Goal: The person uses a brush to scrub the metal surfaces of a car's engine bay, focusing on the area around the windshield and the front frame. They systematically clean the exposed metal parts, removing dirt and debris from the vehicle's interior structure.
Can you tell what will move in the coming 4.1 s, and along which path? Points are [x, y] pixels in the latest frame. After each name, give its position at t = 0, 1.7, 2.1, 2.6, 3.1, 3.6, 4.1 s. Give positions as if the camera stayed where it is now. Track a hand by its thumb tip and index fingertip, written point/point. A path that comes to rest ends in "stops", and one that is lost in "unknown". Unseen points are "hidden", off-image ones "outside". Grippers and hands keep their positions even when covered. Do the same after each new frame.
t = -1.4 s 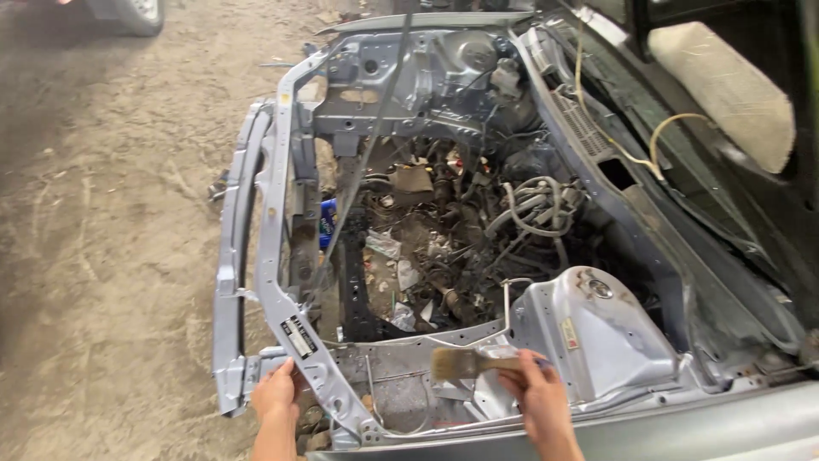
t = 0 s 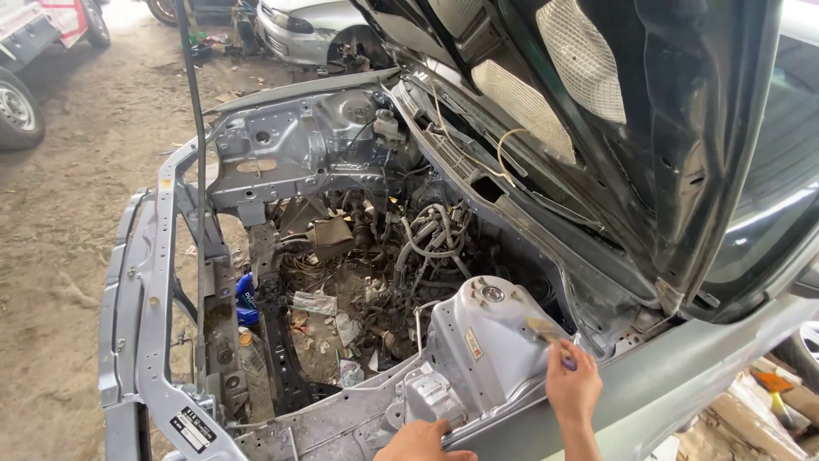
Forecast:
paintbrush with purple-tipped handle: [553, 342] [555, 353] [554, 343] [526, 333] [487, 345] [464, 304] [462, 288]
right hand: [553, 349]/[556, 344] [562, 359]/[555, 358] [556, 350]/[555, 349] [533, 341]/[531, 339] [495, 343]/[490, 343] [464, 304]/[463, 299] [461, 289]/[461, 286]

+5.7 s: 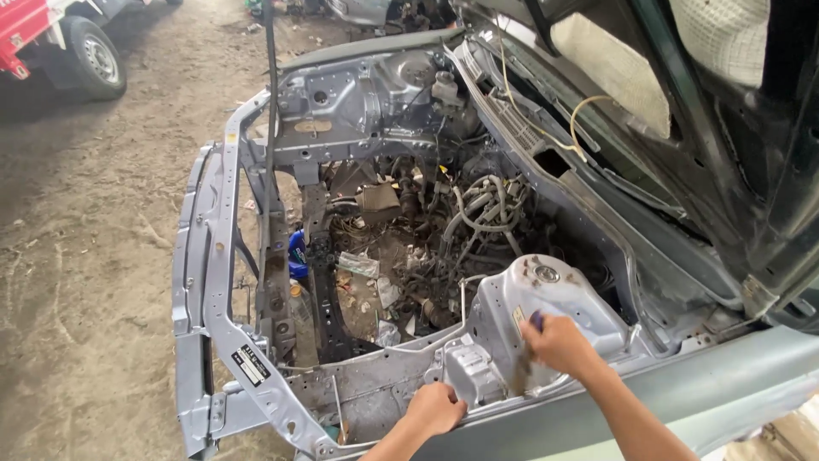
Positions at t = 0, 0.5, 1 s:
paintbrush with purple-tipped handle: [526, 352] [504, 360] [566, 348]
right hand: [527, 327]/[543, 348] [500, 331]/[518, 349] [563, 343]/[558, 339]

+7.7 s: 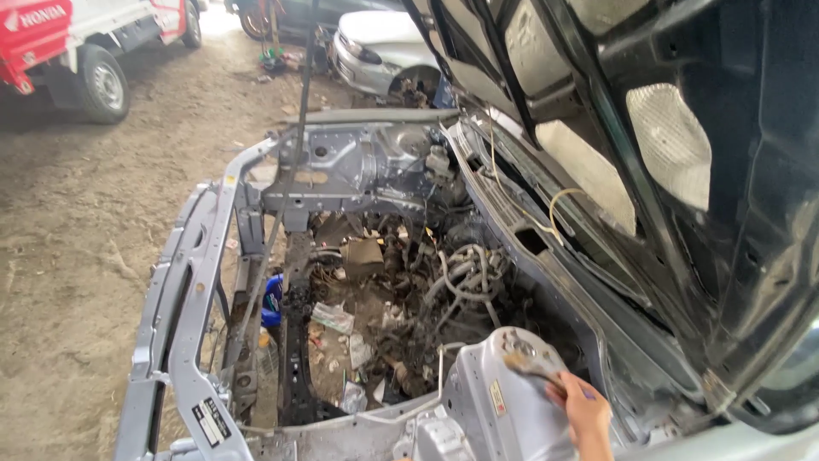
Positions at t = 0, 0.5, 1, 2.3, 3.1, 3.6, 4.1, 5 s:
paintbrush with purple-tipped handle: [548, 375] [571, 377] [542, 392] [479, 354] [475, 354] [480, 342] [491, 356] [491, 395]
right hand: [563, 375]/[560, 377] [588, 381]/[575, 385] [559, 390]/[547, 388] [477, 334]/[481, 348] [477, 343]/[477, 349] [484, 330]/[483, 340] [488, 352]/[482, 360] [492, 386]/[493, 403]

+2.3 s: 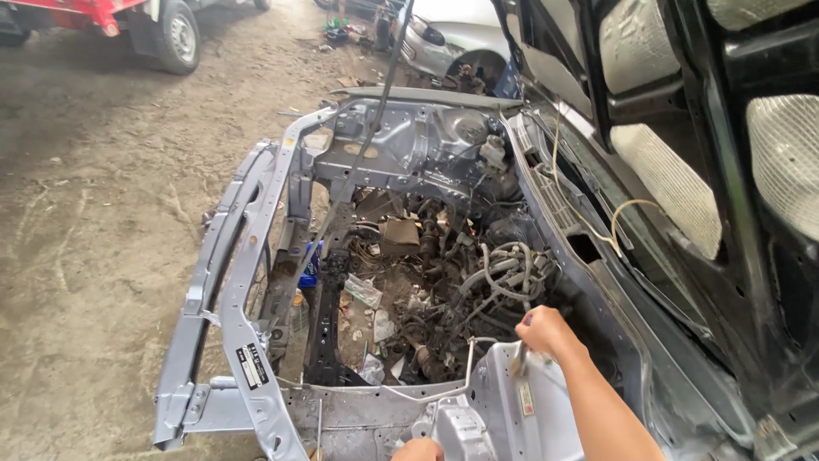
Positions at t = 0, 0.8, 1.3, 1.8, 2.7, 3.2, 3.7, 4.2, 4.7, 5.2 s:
paintbrush with purple-tipped handle: [522, 347] [518, 347] [525, 336] [537, 351] [532, 390] [540, 426] [537, 421] [544, 420] [539, 420] [531, 429]
left hand: outside [438, 455]/[427, 455] [454, 460]/outside outside [456, 458]/outside stops
right hand: [523, 327]/[525, 341] [522, 336]/[520, 341] [531, 324]/[529, 334] [534, 347]/[526, 353] [535, 381]/[533, 398] [537, 405]/[542, 427] [522, 386]/[537, 408] [536, 383]/[547, 404] [526, 388]/[534, 402] [519, 404]/[531, 422]

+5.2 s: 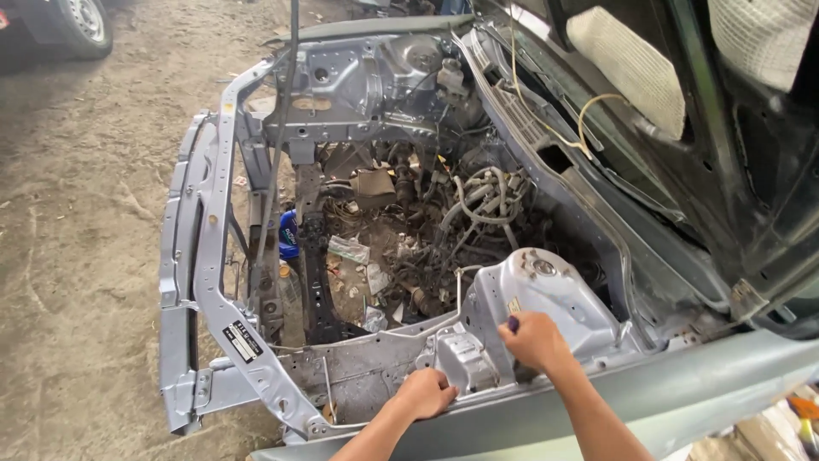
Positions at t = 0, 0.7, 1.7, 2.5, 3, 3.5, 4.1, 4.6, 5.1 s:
paintbrush with purple-tipped handle: [520, 350] [489, 350] [518, 349] [472, 338] [440, 356] [392, 353] [359, 339] [395, 357] [399, 373]
left hand: [457, 389]/[446, 400] [458, 391]/[442, 403] [391, 401]/[394, 411] [376, 397]/[358, 401] [357, 403]/[356, 408] [356, 400]/[354, 411] [358, 398]/[363, 406] [355, 403]/[359, 410] [353, 404]/[360, 407]
right hand: [505, 329]/[519, 343] [496, 317]/[496, 333] [513, 318]/[522, 336] [483, 311]/[478, 326] [436, 334]/[437, 348] [392, 315]/[401, 333] [370, 295]/[370, 322] [402, 321]/[404, 351] [414, 346]/[407, 366]

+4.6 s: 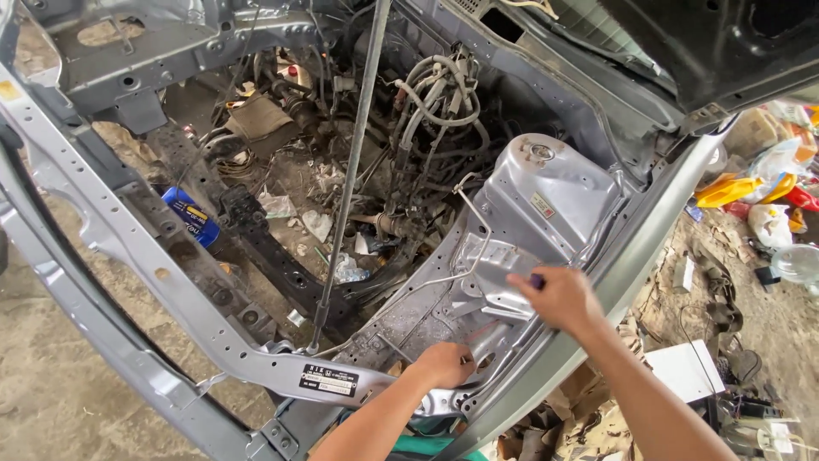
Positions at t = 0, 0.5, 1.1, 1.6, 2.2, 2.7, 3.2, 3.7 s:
paintbrush with purple-tipped handle: [526, 314] [530, 324] [495, 374] [504, 390] [498, 412] [476, 432] [473, 435] [466, 425]
left hand: [474, 364]/[471, 365] [471, 365]/[468, 362] [467, 363]/[466, 363] [462, 362]/[462, 359] [446, 359]/[456, 355] [450, 357]/[452, 353] [446, 350]/[447, 347] [436, 345]/[428, 353]
right hand: [512, 279]/[528, 304] [529, 294]/[532, 314] [485, 348]/[489, 371] [497, 344]/[502, 383] [499, 385]/[502, 423] [474, 400]/[475, 439] [476, 396]/[475, 434] [462, 388]/[463, 414]

